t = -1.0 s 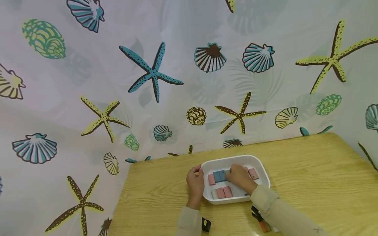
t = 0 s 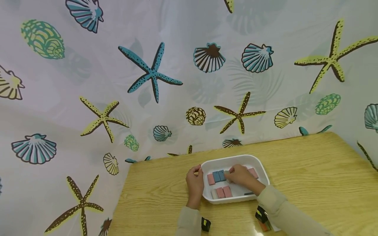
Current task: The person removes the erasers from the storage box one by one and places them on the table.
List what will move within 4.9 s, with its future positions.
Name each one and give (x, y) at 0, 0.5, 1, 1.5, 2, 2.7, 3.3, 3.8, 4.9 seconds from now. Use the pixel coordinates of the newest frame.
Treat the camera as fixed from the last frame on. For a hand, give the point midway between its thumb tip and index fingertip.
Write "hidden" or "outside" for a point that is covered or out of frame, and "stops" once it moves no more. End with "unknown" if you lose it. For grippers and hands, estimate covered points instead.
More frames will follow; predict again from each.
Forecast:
grey-green eraser: (227, 175) (223, 177) (230, 175) (240, 185) (240, 197) (248, 216) (247, 222) (245, 221) (250, 221)
right hand: (226, 172) (224, 172) (231, 171) (239, 176) (239, 189) (247, 211) (244, 217) (243, 217) (238, 191)

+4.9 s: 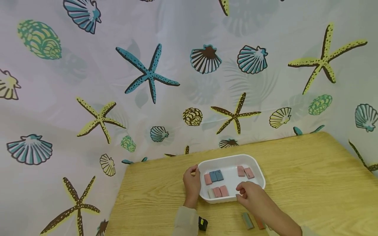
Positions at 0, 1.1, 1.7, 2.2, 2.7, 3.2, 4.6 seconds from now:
pink eraser: (224, 191) (222, 191) (221, 190) (220, 188) (220, 181) (220, 181) (255, 187)
right hand: (235, 190) (226, 186) (223, 186) (221, 187) (219, 176) (219, 176) (252, 182)

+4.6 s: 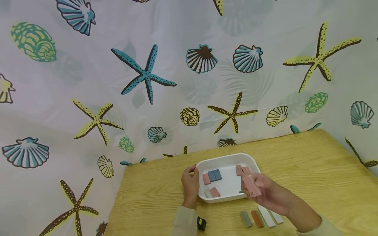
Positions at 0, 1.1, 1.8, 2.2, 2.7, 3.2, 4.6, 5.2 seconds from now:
pink eraser: (252, 186) (239, 216) (231, 218) (232, 219) stops
right hand: (249, 180) (236, 210) (232, 215) (229, 215) (227, 208) (238, 175) (243, 167) (239, 171)

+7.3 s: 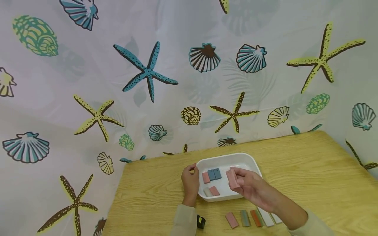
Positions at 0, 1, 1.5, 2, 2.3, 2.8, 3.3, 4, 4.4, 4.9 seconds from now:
pink eraser: (233, 179) (225, 207) (218, 221) (215, 222) (215, 222) (216, 223) stops
right hand: (234, 176) (225, 199) (215, 214) (215, 220) (215, 219) (214, 216) (221, 186) (233, 170) stops

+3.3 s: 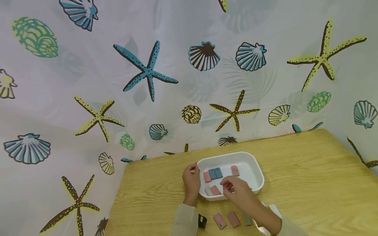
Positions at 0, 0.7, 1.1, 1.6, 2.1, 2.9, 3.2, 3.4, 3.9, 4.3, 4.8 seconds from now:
pink eraser: (235, 170) (235, 170) (234, 170) (234, 170) (233, 170) (227, 170) (232, 173) (240, 178) (252, 199) (266, 215) (274, 225)
right hand: (222, 184) (233, 168) (234, 165) (233, 166) (232, 167) (225, 164) (231, 167) (237, 172) (249, 193) (258, 207) (268, 217)

